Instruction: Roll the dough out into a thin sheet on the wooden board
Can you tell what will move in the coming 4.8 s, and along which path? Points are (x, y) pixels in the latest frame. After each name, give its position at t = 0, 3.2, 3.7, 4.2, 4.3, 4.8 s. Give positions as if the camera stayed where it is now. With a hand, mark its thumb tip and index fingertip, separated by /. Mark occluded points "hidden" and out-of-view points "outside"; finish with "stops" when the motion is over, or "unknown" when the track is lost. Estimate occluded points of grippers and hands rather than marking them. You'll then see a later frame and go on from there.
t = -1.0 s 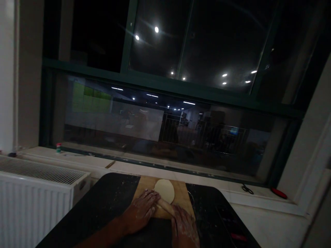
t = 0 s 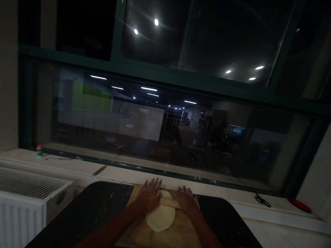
wooden rolling pin: (168, 202) (161, 202) (159, 193) (161, 197) (164, 200) (163, 201)
left hand: (159, 192)/(162, 181) (153, 193)/(158, 188) unknown

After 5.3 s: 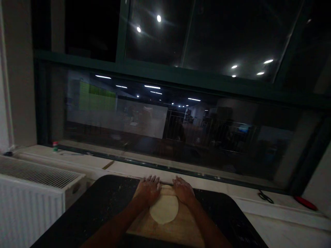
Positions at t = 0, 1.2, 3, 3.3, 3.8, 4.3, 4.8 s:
wooden rolling pin: (167, 192) (167, 191) (170, 203) (164, 223) (168, 208) (170, 193) (168, 199)
left hand: (159, 186)/(160, 179) (159, 183)/(159, 183) (161, 198)/(166, 188) (148, 219)/(158, 212) (162, 197)/(166, 189) unknown

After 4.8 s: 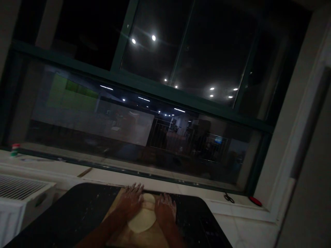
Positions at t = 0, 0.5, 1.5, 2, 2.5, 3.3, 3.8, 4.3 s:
wooden rolling pin: (148, 205) (144, 219) (138, 218) (170, 188) (169, 189) (172, 190) (171, 188) (147, 199)
flat round dough sheet: (143, 215) (143, 215) (143, 215) (143, 213) (144, 213) (147, 209) (147, 208) (143, 212)
left hand: (140, 197)/(144, 188) (129, 223)/(137, 211) unknown
right hand: (161, 201)/(160, 195) (158, 227)/(158, 216) (149, 222)/(153, 214) (167, 191)/(166, 203) (165, 192)/(164, 204) (169, 192)/(166, 204) (171, 192)/(167, 203) (155, 202)/(155, 211)

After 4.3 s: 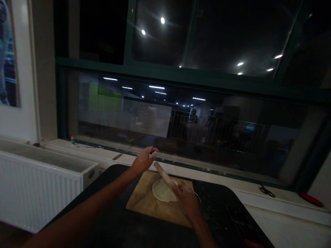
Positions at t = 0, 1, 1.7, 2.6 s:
wooden rolling pin: (168, 180) (158, 197) (162, 194) (160, 198)
left hand: (155, 156)/(158, 155) (150, 186)/(157, 180) (155, 181)/(160, 175) (151, 188)/(156, 181)
right hand: (175, 183)/(176, 191) (170, 203)/(170, 196) (173, 189)/(175, 183) (171, 199)/(170, 189)

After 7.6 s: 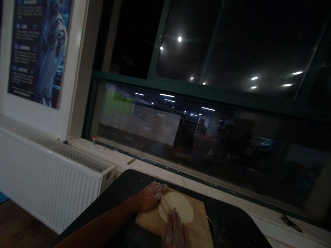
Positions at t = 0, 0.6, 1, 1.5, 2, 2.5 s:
wooden rolling pin: (165, 206) (173, 211) (175, 211) (166, 212) (182, 222) (184, 209)
left hand: (161, 195)/(167, 188) (174, 191)/(179, 188) (177, 190)/(183, 189) (161, 195)/(165, 192) (170, 202)/(173, 201) (173, 200)/(174, 190)
right hand: (167, 228)/(167, 215) (180, 220)/(180, 211) (177, 222)/(178, 211) (171, 225)/(172, 212) (195, 223)/(193, 224) (193, 193)/(189, 194)

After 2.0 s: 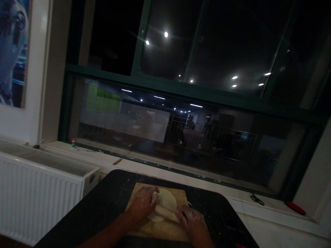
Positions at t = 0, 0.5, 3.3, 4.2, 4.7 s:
wooden rolling pin: (167, 213) (170, 201) (165, 196) (168, 219) (166, 204)
left hand: (155, 196)/(159, 195) (159, 194)/(161, 185) (155, 191)/(157, 184) (158, 211)/(161, 199) (158, 208)/(160, 199)
right hand: (178, 211)/(177, 213) (178, 185)/(174, 186) unknown

